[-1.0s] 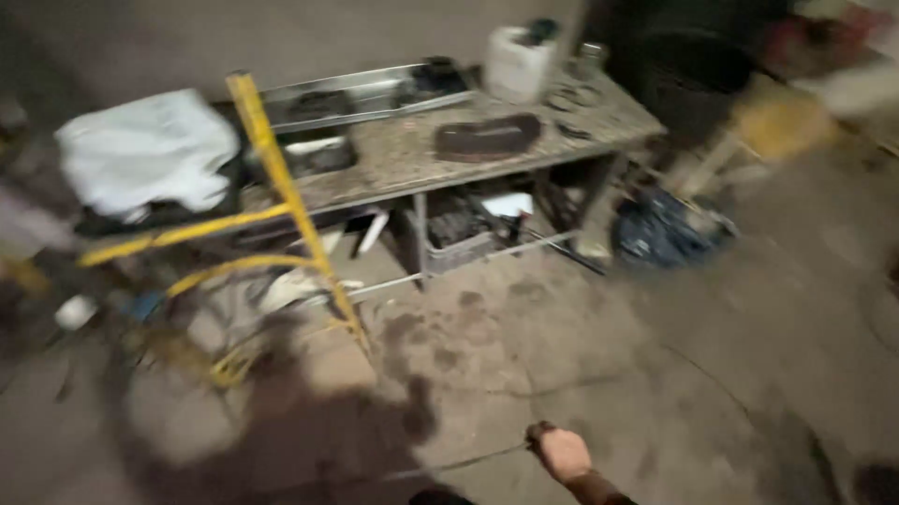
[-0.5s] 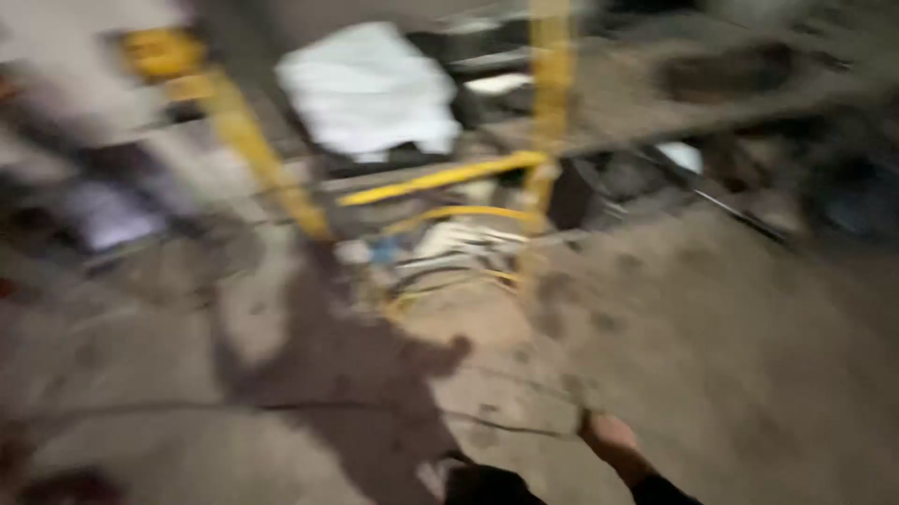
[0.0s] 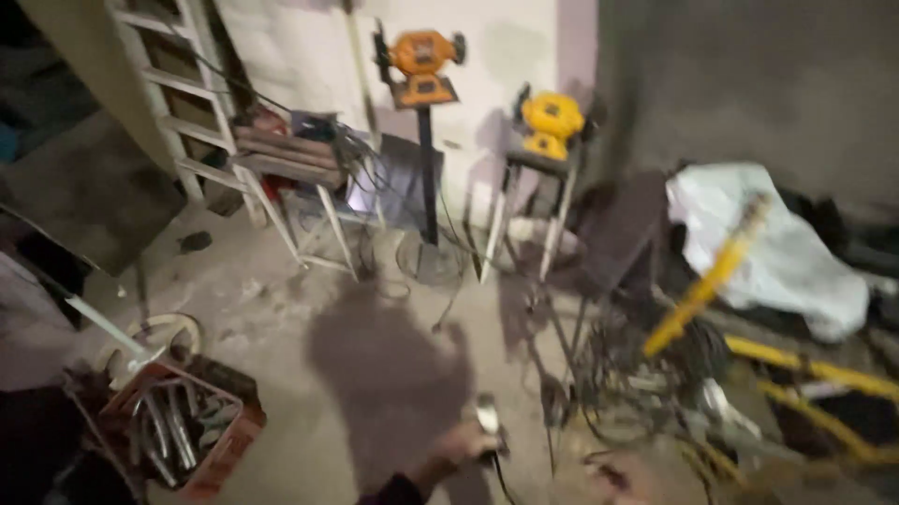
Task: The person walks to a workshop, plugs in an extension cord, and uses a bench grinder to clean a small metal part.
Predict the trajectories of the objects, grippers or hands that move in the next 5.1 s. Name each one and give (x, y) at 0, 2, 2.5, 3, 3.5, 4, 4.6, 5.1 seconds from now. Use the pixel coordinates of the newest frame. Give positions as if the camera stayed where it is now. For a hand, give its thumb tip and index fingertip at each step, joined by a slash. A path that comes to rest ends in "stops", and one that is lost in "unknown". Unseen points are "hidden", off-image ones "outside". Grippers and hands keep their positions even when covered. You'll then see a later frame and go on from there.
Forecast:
extension cord with white socket: (487, 419) hidden hidden hidden (524, 422) (490, 330) (523, 375) (526, 353)
black grinder power cord with plug: (438, 325) (426, 204) (476, 282) (457, 285) (433, 288) (532, 337) (528, 306) (528, 309)
left hand: (501, 449)/(507, 455) (434, 213)/(442, 205) (497, 296)/(493, 306) unknown

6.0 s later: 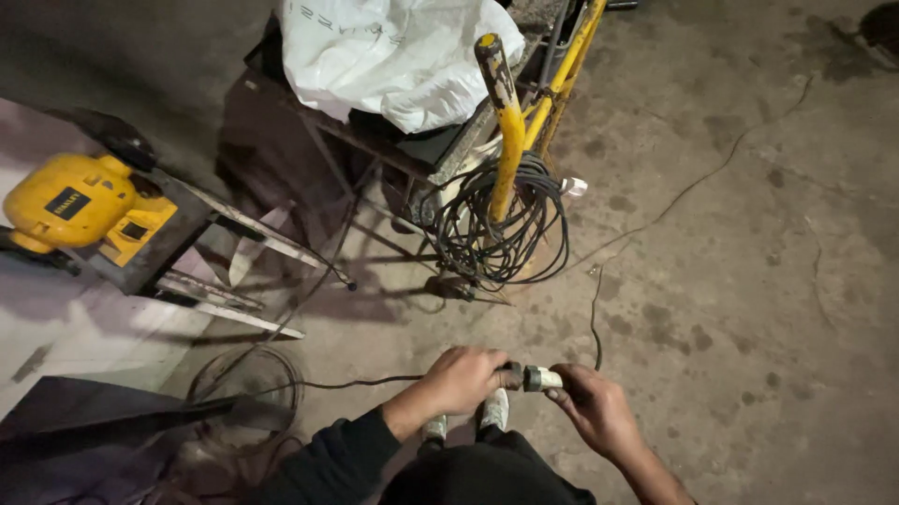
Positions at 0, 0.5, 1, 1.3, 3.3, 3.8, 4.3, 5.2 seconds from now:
left hand: (515, 383)/(500, 371) (516, 377)/(500, 369) (515, 383)/(495, 375) (508, 364)/(495, 360) (202, 472)/(185, 484) (166, 473)/(175, 465) unknown

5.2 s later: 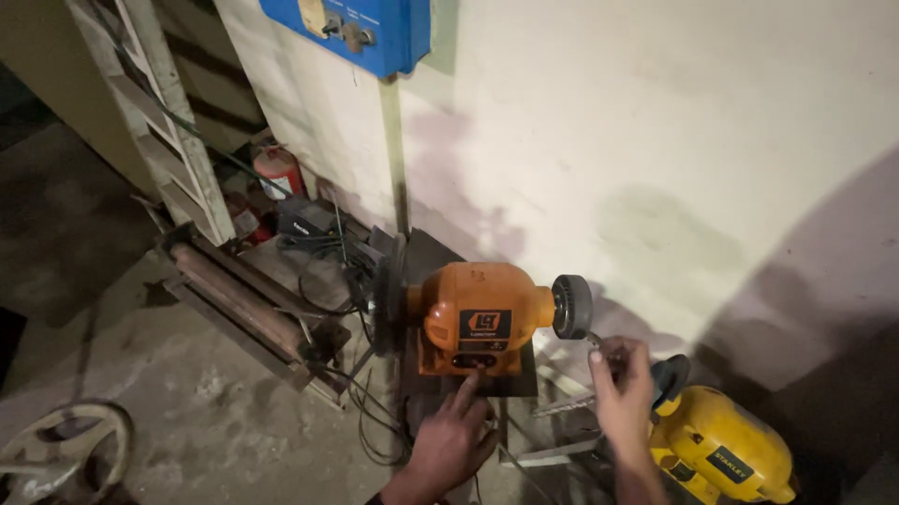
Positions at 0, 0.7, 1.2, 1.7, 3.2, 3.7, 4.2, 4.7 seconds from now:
left hand: (496, 435)/(485, 417) (484, 429)/(474, 411) (482, 434)/(475, 413) (505, 449)/(498, 424) (564, 360)/(569, 367) stops
right hand: (595, 355)/(607, 348) (588, 399)/(596, 392) (528, 418)/(540, 367) (546, 447)/(545, 408) (591, 365)/(589, 360) stops

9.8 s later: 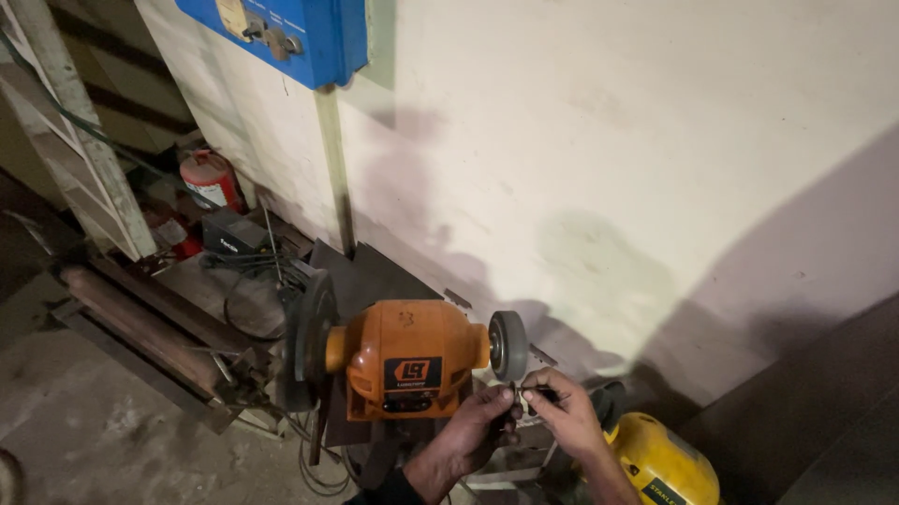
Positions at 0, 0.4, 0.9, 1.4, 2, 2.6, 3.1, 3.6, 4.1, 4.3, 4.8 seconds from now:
small metal engine valve: (524, 390) (523, 387) (523, 388) (522, 389) (522, 389) (521, 389) (522, 389) (523, 392) (522, 423) (526, 424) (534, 415)
left hand: (508, 391)/(517, 398) (507, 390)/(516, 400) (507, 389)/(516, 399) (507, 389)/(517, 400) (507, 388)/(516, 399) (507, 389)/(517, 400) (508, 389)/(516, 400) (509, 391)/(518, 401) (511, 416)/(527, 424) (518, 419)/(531, 429) (514, 408)/(527, 419)
right hand: (528, 394)/(527, 391) (528, 392)/(526, 390) (527, 392)/(524, 393) (527, 390)/(523, 393) (528, 389)/(526, 397) (528, 387)/(528, 400) (528, 385)/(526, 399) (532, 383)/(527, 401) (542, 452)/(543, 436) (546, 455)/(547, 441) (547, 428)/(551, 413)

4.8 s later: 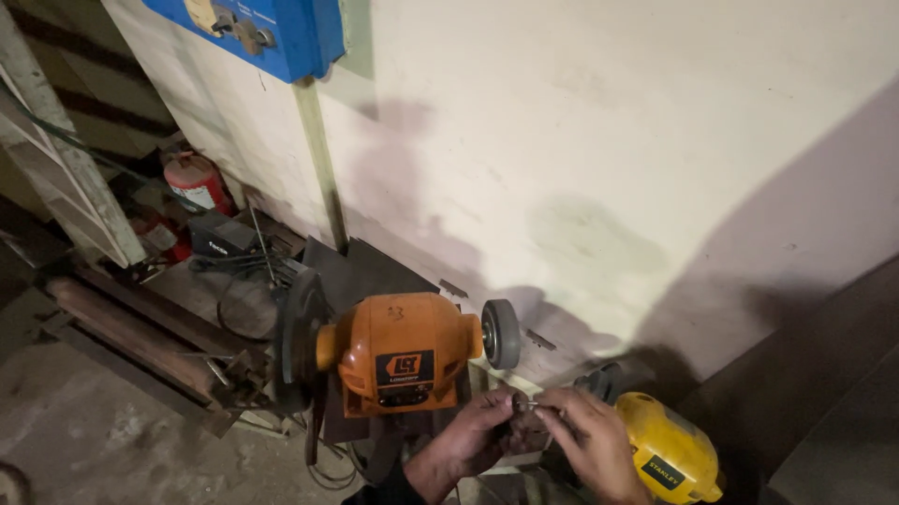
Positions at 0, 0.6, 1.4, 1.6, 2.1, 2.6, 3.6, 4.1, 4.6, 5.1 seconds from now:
small metal engine valve: (530, 404) (528, 384) stops
left hand: (509, 399)/(522, 408) (503, 381)/(515, 391) (504, 381)/(515, 392) (504, 380)/(515, 392) (504, 381)/(514, 395) stops
right hand: (542, 417)/(545, 402) (534, 391)/(534, 379) (528, 386)/(529, 378) (529, 386)/(528, 379) (530, 385)/(528, 384) (530, 385)/(528, 386) (530, 383)/(528, 393) stops

